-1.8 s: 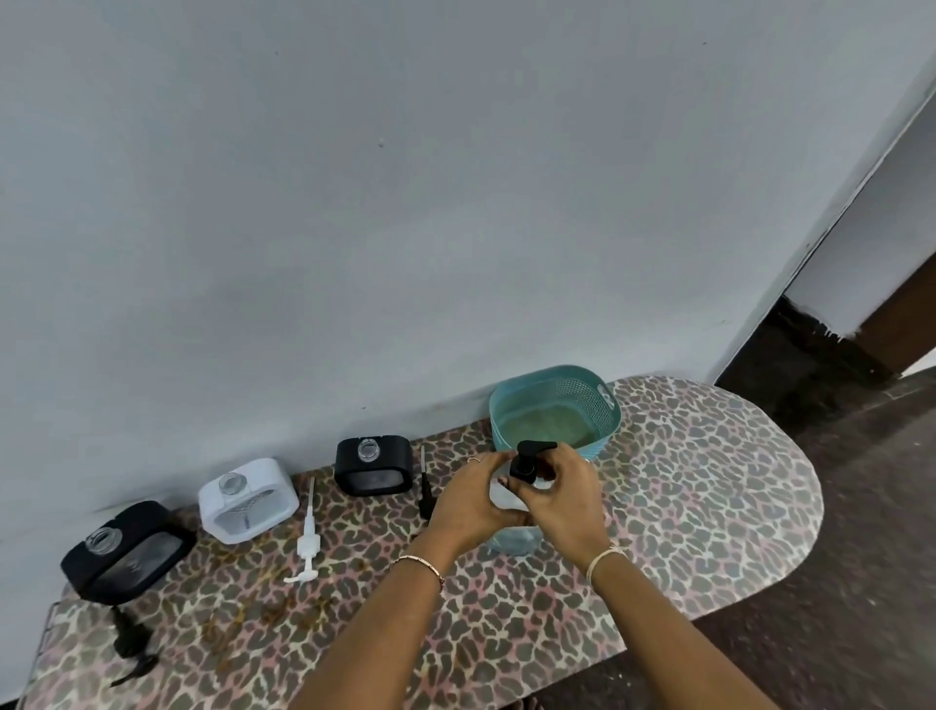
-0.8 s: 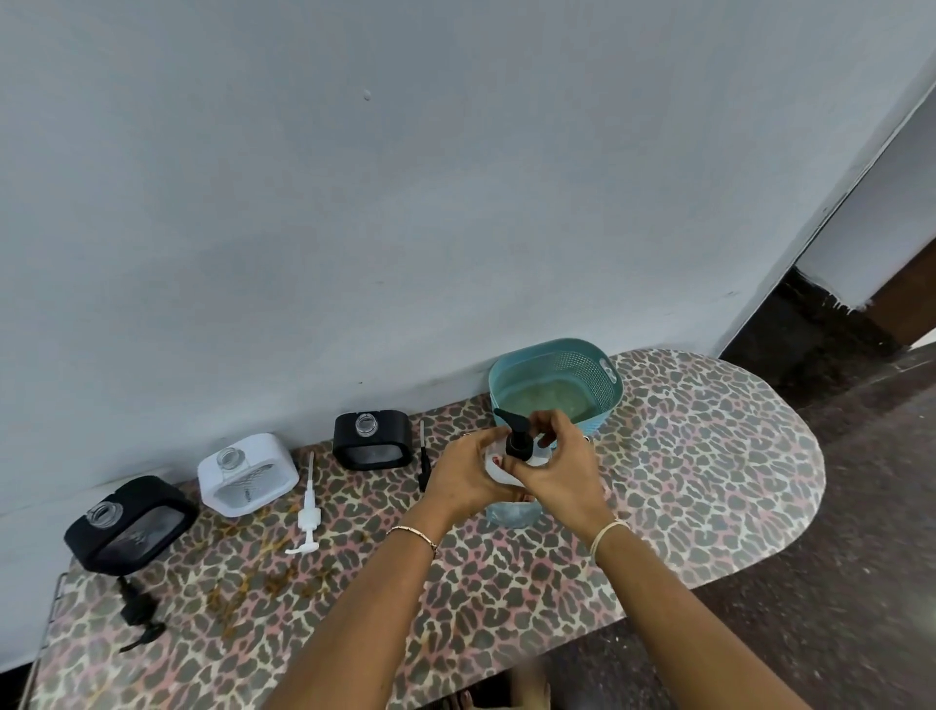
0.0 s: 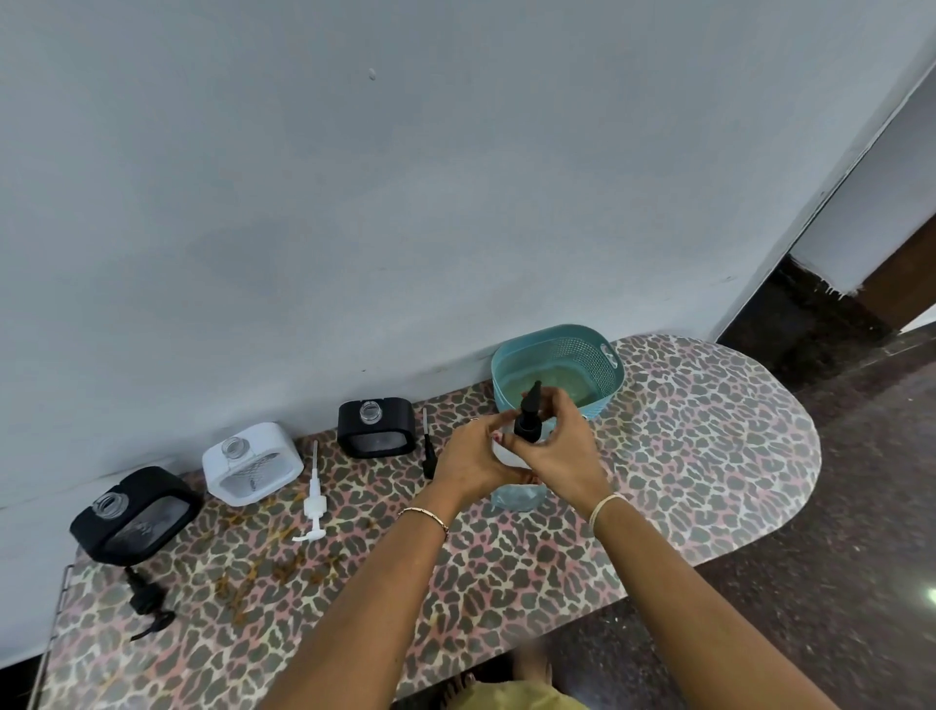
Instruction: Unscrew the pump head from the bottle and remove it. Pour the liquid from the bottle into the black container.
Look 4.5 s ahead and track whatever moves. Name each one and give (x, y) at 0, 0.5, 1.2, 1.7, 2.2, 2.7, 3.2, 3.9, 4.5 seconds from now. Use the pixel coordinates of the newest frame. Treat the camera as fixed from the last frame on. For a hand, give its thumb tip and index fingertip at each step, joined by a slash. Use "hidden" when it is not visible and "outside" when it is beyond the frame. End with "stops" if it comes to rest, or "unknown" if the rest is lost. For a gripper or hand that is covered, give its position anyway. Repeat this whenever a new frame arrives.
black pump head with long tube: (529, 416) (531, 417) (626, 319) (769, 321) (721, 439) (636, 466) (620, 466) stops
left hand: (547, 479)/(531, 417) (549, 481)/(528, 424) (545, 485)/(518, 418) (545, 487)/(515, 417) (546, 487)/(514, 416) (543, 484)/(514, 418) (543, 483)/(512, 416) (486, 447)/(442, 399) (373, 439)/(357, 395)
right hand: (497, 437)/(524, 402) (513, 430)/(532, 428) (599, 346)/(609, 315) (724, 325)/(733, 314) (685, 430)/(693, 440) (608, 451)/(626, 471) (603, 445)/(619, 474) (488, 502)/(540, 445) (483, 473)/(555, 448)

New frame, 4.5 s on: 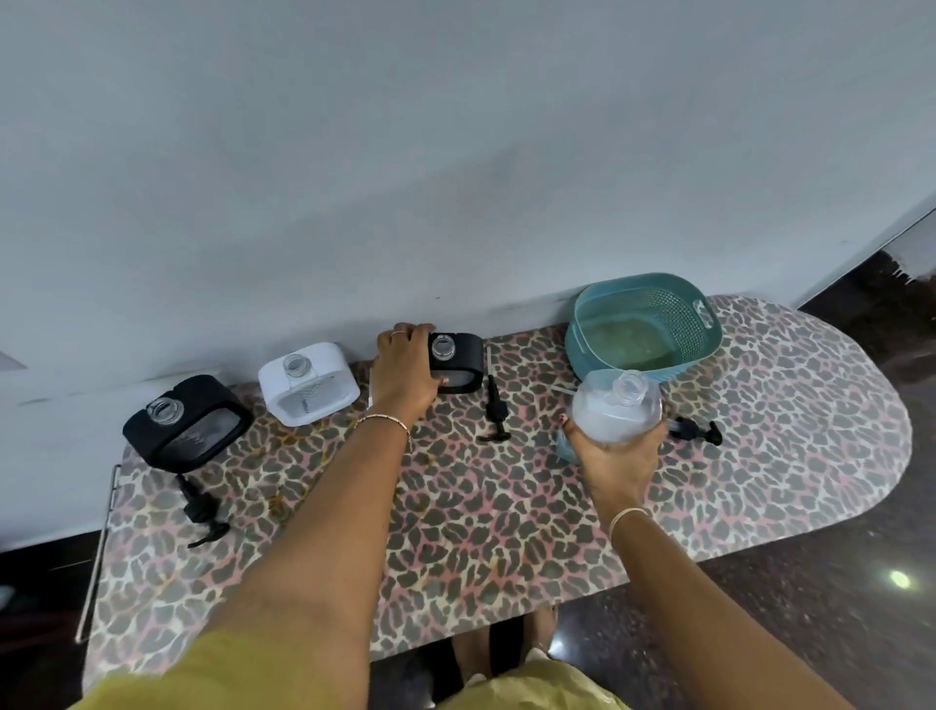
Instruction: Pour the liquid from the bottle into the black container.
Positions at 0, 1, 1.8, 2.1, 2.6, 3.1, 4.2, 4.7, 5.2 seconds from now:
clear plastic bottle: (608, 414) (549, 444) (547, 450) (556, 448) (569, 448) (572, 446) stops
black square dispenser container: (445, 363) (470, 476) (476, 487) stops
left hand: (441, 375)/(427, 325) (475, 492)/(449, 446) (487, 497)/(462, 442) (485, 499)/(459, 438) (485, 495)/(445, 450) stops
right hand: (566, 425)/(644, 408) (534, 490)/(559, 395) (545, 494)/(537, 405) (547, 489)/(535, 405) (548, 488)/(537, 402) (552, 484)/(532, 402) stops

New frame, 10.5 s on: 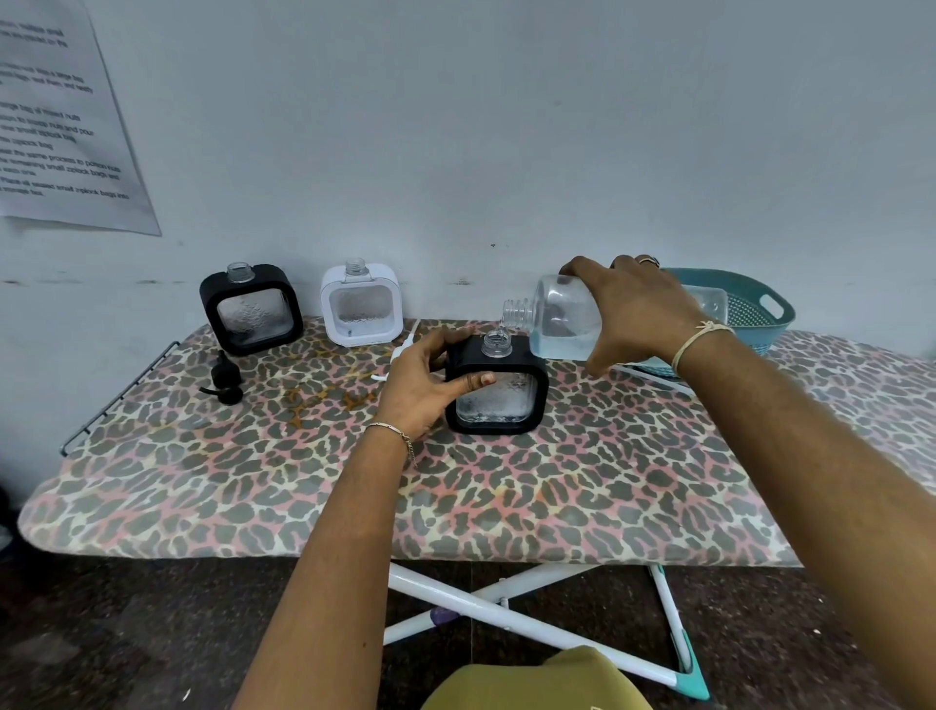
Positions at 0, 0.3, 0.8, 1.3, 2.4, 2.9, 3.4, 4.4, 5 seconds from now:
left hand: (495, 379)/(474, 331) (495, 376)/(475, 330) (493, 369)/(476, 330) (478, 361)/(476, 329) stops

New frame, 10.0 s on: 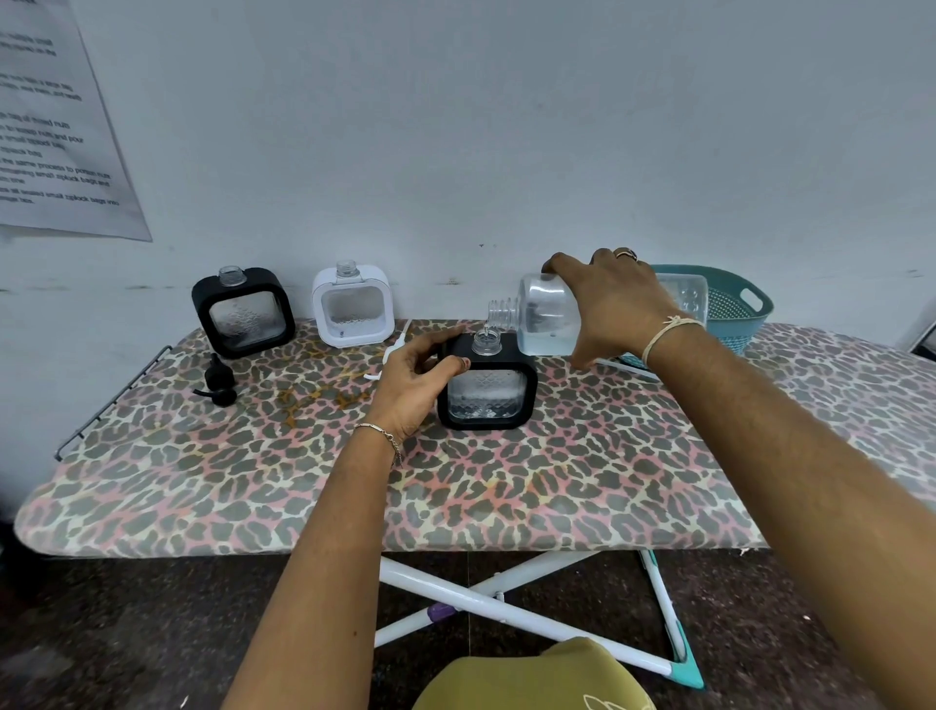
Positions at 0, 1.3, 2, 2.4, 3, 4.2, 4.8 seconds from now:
right hand: (573, 365)/(551, 269) (572, 367)/(551, 270) (574, 367)/(551, 270) (574, 367)/(551, 270) (572, 367)/(552, 268) (567, 369)/(559, 275) (551, 331)/(598, 262)

